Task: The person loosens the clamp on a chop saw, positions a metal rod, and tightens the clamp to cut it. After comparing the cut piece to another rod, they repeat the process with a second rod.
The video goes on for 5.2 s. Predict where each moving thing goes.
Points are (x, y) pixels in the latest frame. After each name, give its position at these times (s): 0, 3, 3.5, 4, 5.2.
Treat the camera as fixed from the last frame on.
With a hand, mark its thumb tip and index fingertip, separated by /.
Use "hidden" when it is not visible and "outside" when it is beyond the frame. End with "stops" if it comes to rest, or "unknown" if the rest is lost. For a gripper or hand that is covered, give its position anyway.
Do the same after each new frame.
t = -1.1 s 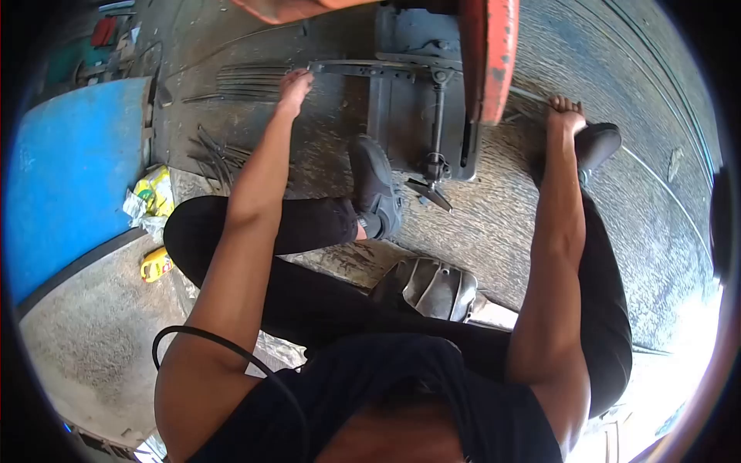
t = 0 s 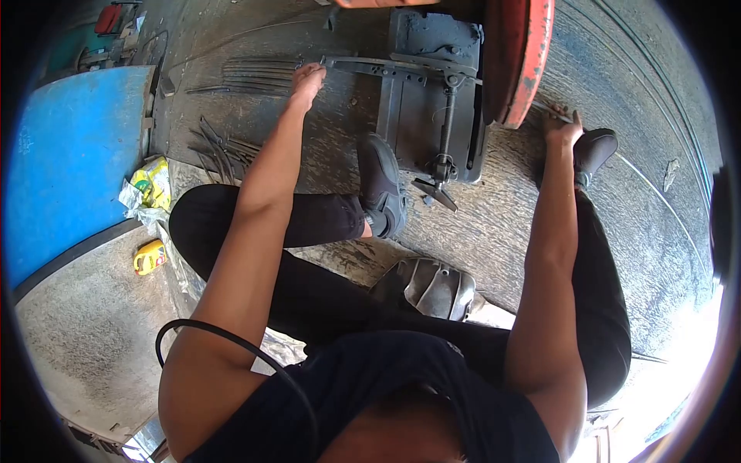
long metal rod: (542, 108) (559, 135) stops
orange chop saw head: (498, 35) hidden hidden hidden (472, 67)

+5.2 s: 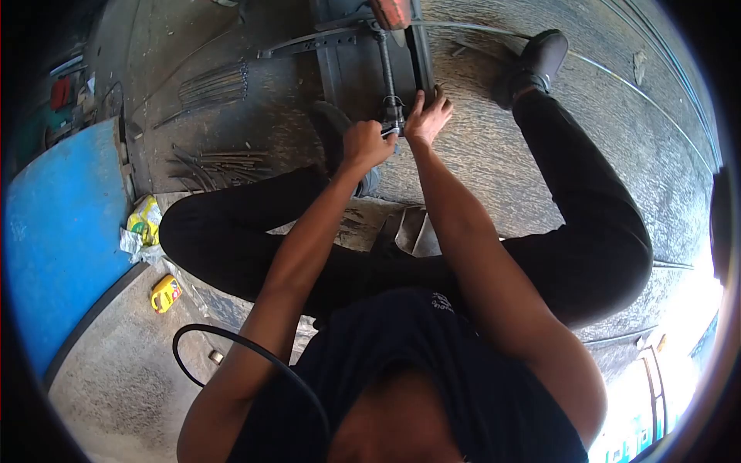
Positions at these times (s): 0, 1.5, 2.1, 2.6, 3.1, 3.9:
orange chop saw head: (391, 12) (391, 12) outside outside outside outside
left hand: (394, 137)/(378, 138) (360, 147)/(335, 156) unknown
right hand: (419, 93)/(439, 87) (437, 83)/(444, 87) unknown

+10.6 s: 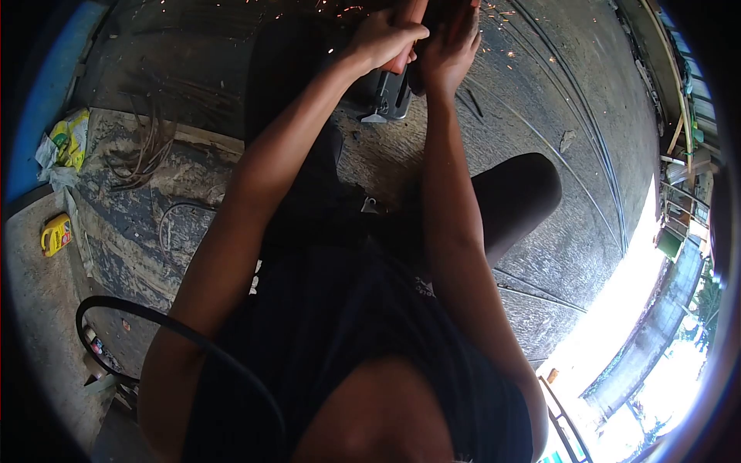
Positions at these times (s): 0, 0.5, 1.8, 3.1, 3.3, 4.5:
right hand: (442, 24)/(473, 5) (440, 22)/(473, 4) (440, 13)/outside (437, 28)/(472, 11) stops

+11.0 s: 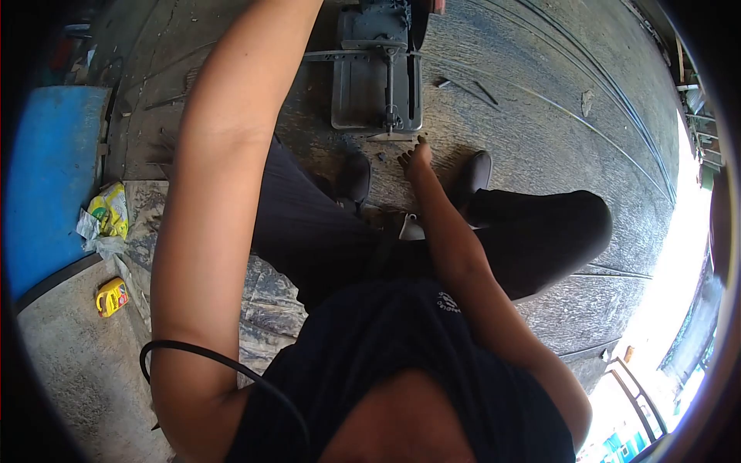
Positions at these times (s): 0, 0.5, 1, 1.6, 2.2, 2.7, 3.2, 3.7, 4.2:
short metal rod piece: (353, 51) (353, 51) (353, 51) (353, 51) (339, 49) (300, 35) (315, 57) (324, 55) (549, 72)

